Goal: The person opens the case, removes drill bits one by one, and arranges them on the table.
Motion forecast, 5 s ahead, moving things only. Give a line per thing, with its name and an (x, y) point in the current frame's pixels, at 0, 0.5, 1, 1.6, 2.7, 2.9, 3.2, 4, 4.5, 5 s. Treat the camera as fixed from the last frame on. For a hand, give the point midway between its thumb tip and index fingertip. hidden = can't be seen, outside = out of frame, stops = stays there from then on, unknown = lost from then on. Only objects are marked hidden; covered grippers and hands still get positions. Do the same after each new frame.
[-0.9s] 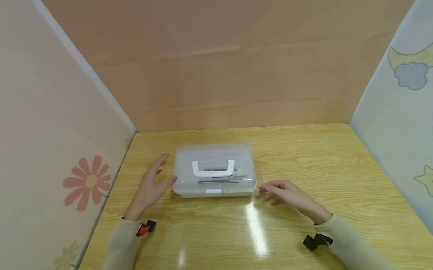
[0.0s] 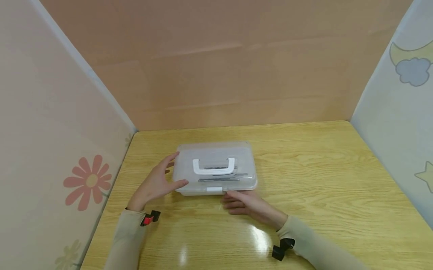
left hand: (185, 168) (185, 165) (185, 165) (185, 164) (184, 164) (184, 164) (184, 164) (185, 171) (186, 180) (186, 181)
right hand: (230, 195) (223, 189) (220, 190) (220, 191) (218, 197) (219, 200) (223, 210) (252, 174) stops

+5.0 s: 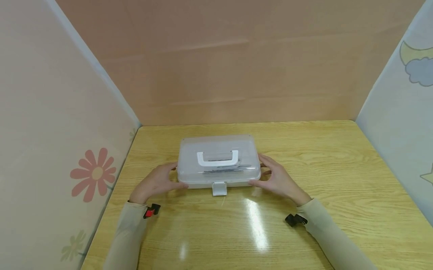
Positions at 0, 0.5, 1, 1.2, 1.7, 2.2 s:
left hand: (190, 177) (186, 171) (181, 164) (180, 160) (179, 141) (177, 134)
right hand: (255, 169) (257, 165) (260, 162) (262, 157) (262, 139) (262, 129)

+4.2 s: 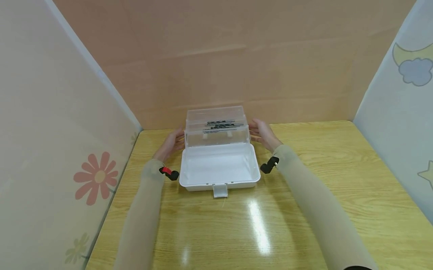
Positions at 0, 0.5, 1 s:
left hand: (187, 129) (188, 140) (192, 148)
right hand: (254, 122) (262, 121) (259, 110)

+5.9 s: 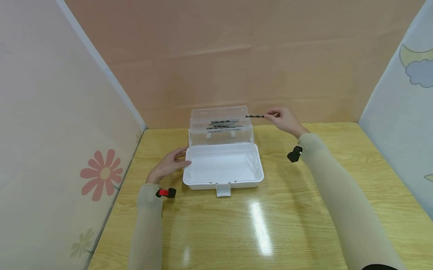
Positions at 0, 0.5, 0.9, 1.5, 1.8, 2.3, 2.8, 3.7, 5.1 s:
black twist drill bit: (257, 116) (272, 127) (280, 133) (287, 139) (286, 140) (286, 140) (286, 140) (287, 139) hidden
right hand: (269, 115) (282, 125) (291, 132) (298, 137) (296, 138) (296, 138) (296, 139) (290, 123) (242, 123)

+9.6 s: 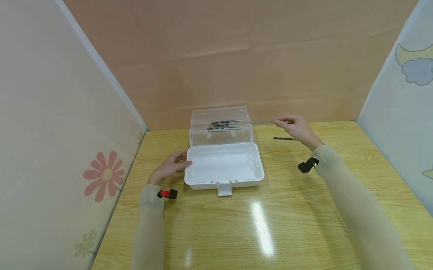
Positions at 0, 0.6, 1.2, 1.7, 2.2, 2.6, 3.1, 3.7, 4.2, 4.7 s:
silver drill bit: (264, 123) (277, 133) (285, 142) stops
right hand: (280, 121) (293, 131) (301, 140) stops

